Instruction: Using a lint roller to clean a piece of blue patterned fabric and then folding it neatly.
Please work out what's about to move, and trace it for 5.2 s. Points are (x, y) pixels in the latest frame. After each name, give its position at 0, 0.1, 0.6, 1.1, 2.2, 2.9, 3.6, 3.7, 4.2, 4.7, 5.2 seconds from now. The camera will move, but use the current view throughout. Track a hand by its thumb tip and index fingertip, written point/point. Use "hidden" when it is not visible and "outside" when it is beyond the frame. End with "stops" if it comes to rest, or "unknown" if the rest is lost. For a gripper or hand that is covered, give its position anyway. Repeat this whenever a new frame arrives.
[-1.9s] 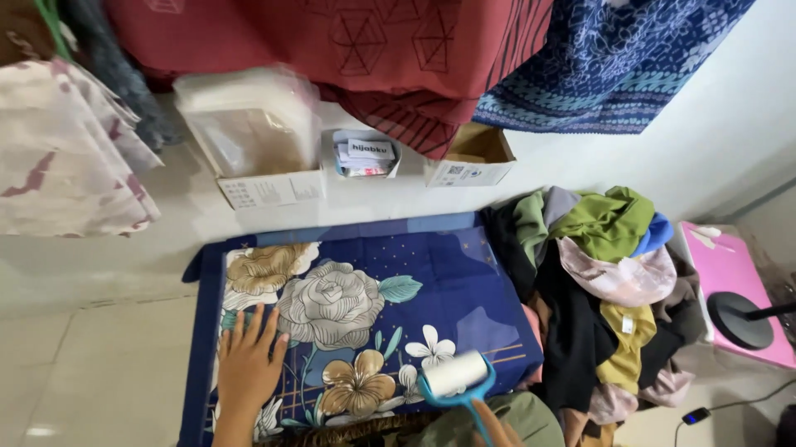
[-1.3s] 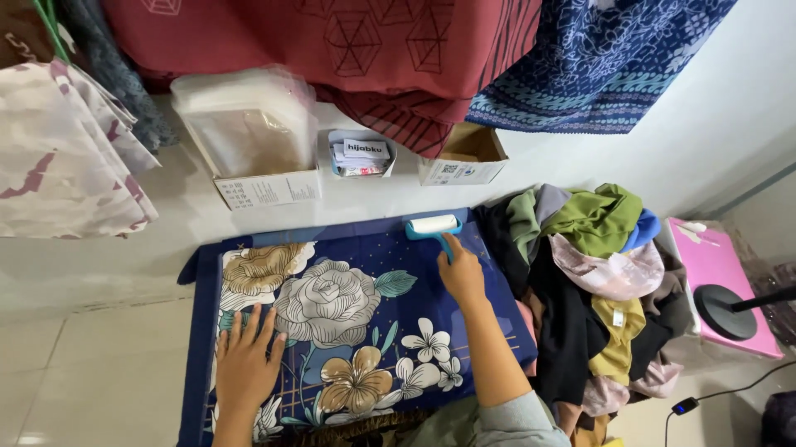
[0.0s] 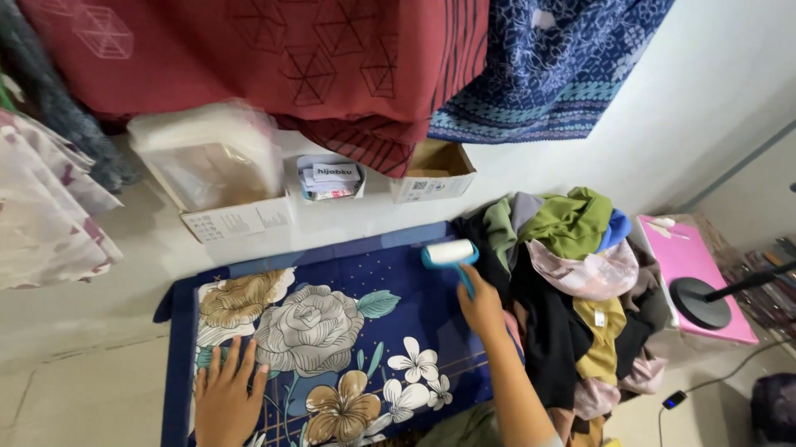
blue-handled lint roller: (450, 257) (466, 290) (502, 316) (430, 175) (443, 186) (443, 186) (443, 186) (443, 186) (443, 186) (443, 186) (447, 170)
blue floral patterned fabric: (348, 348) (348, 348) (348, 348) (348, 348) (351, 363) (348, 367) (346, 268) (337, 274) (344, 321) (347, 336) (348, 337)
left hand: (267, 366)/(256, 340) (267, 367)/(255, 340) (266, 367)/(255, 340) (263, 360)/(253, 336) outside outside (126, 269)/(128, 274) (125, 302)/(125, 310) (183, 406)/(183, 418) (189, 419)/(161, 429) (243, 392)/(235, 366)
right hand: (462, 286)/(461, 264) (480, 326)/(481, 303) (538, 367)/(532, 337) (449, 194)/(448, 173) (491, 392)/(502, 391) (503, 384)/(497, 380) (508, 200)/(503, 202) (513, 222)/(509, 224) (487, 322)/(486, 318) (501, 298)/(506, 300) (463, 195)/(473, 181)

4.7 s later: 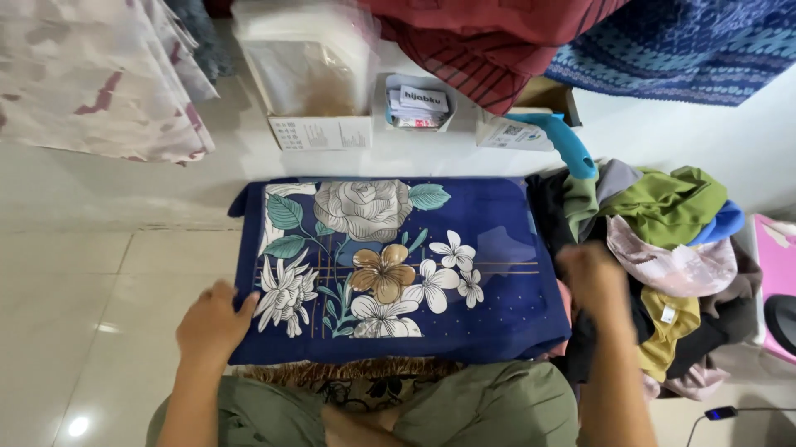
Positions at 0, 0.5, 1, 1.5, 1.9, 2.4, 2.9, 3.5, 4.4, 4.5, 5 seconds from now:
blue-handled lint roller: (549, 127) (557, 105) (357, 306) (410, 287) (570, 309) (430, 298) (563, 303) (550, 117) (562, 109) stops
blue floral patterned fabric: (404, 261) (405, 262) (405, 262) (405, 262) (405, 262) (405, 262) (405, 262) (405, 262) (407, 226) (407, 222) (404, 215)
left hand: (256, 299)/(232, 301) (302, 288)/(298, 264) (242, 282)/(280, 251) (314, 285)/(311, 261) (318, 291)/(310, 261) (312, 289)/(304, 259) (313, 289)/(305, 258) (314, 280)/(305, 250) (268, 240)/(266, 240) (280, 211)/(276, 200) (293, 187)/(286, 187)
right hand: (568, 260)/(572, 263) (566, 137)/(582, 124) (397, 319)/(384, 301) (453, 298)/(438, 275) (617, 326)/(602, 300) (468, 309)/(453, 294) (613, 333)/(599, 306) (567, 136)/(591, 101) (548, 234)/(547, 229) (543, 204)/(541, 198) (521, 189)/(519, 186)

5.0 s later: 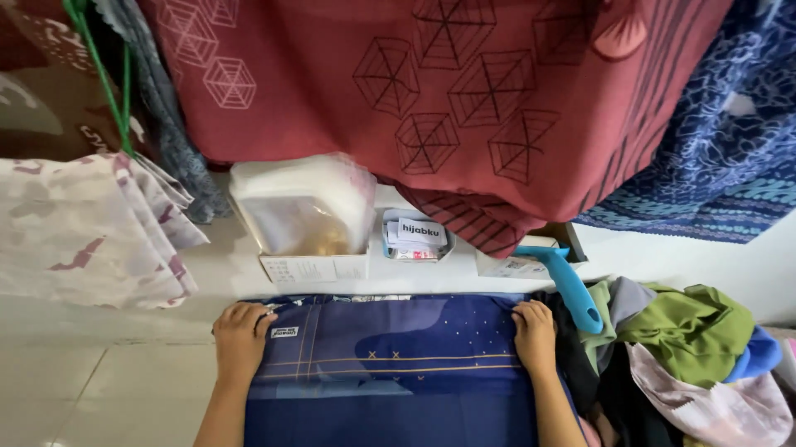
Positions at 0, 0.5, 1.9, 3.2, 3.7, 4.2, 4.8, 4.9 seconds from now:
blue floral patterned fabric: (392, 345) (398, 354) (380, 402) (393, 412) outside outside outside (389, 415)
left hand: (274, 314)/(268, 314) (235, 402)/(234, 392) (248, 374)/(229, 362) (254, 369)/(247, 365) (195, 405)/(180, 393) outside (215, 317)/(200, 316) (238, 301)/(225, 300)
right hand: (516, 314)/(514, 310) (562, 402)/(561, 401) (504, 319)/(505, 317) (517, 311)/(520, 305) (584, 389)/(581, 387) outside (579, 317)/(576, 313) (553, 300)/(552, 299)

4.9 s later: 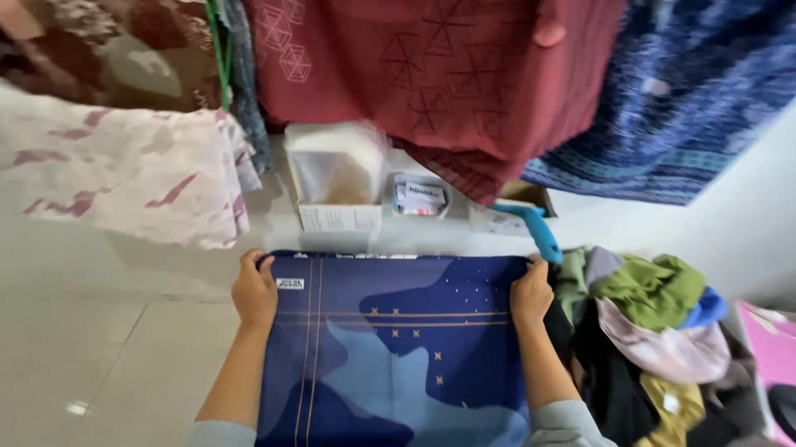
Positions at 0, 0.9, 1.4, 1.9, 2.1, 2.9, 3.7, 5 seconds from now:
blue-handled lint roller: (525, 215) (525, 215) (525, 215) (525, 215) (525, 215) (525, 215) (360, 390) (313, 273)
left hand: (269, 256)/(259, 255) (349, 335)/(336, 304) (329, 329)/(324, 306) (308, 381)/(302, 350) (306, 383)/(300, 353) (290, 371)/(290, 346) (204, 367)/(237, 345) (292, 372)/(278, 343)
right hand: (532, 263)/(531, 263) (403, 350)/(411, 319) (553, 400)/(557, 398) (540, 424)/(545, 422) (518, 424)/(515, 423) (546, 362)/(543, 358) (398, 426)/(388, 394) (319, 303)/(322, 280)

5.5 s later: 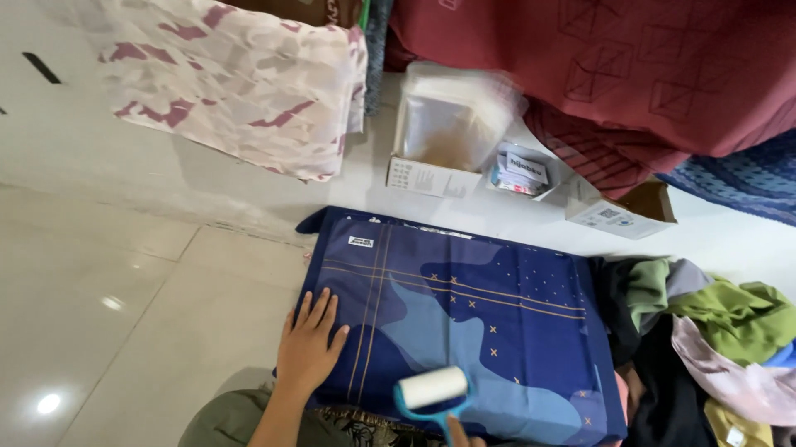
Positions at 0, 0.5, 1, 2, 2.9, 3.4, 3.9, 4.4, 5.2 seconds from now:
blue-handled lint roller: (404, 231) (429, 232) (471, 407) (491, 409) (515, 352) (545, 307) (550, 339) (578, 337) (586, 416)
left hand: (349, 329)/(337, 297) (345, 328)/(332, 296) (347, 329)/(334, 297) (341, 332)/(330, 300) (369, 333)/(360, 298) (368, 332)/(358, 297) (364, 332)/(356, 297) stops

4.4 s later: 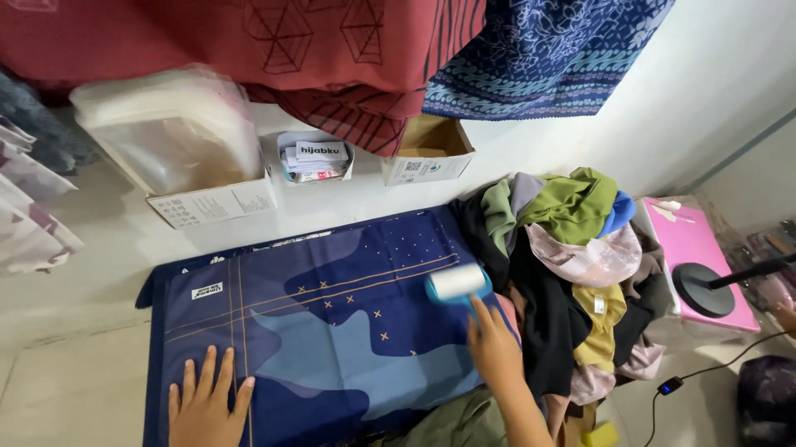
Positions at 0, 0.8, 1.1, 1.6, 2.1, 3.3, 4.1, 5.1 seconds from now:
blue-handled lint roller: (459, 286) (489, 352) (479, 276) (438, 152) stops
blue floral patterned fabric: (330, 335) (330, 335) (330, 335) (330, 335) (336, 346) (345, 344) (327, 272) (332, 313)
left hand: (251, 379)/(229, 350) (253, 377)/(231, 349) (252, 375)/(229, 342) (137, 411)/(153, 388) outside outside (122, 280)/(108, 276) (175, 398)/(168, 376)
right hand: (469, 320)/(472, 294) (505, 395)/(508, 358) (512, 321)/(510, 290) (483, 179)/(473, 162) (516, 334)/(505, 339) (513, 350)/(509, 344) (482, 221)/(486, 215) (486, 304)/(490, 289)

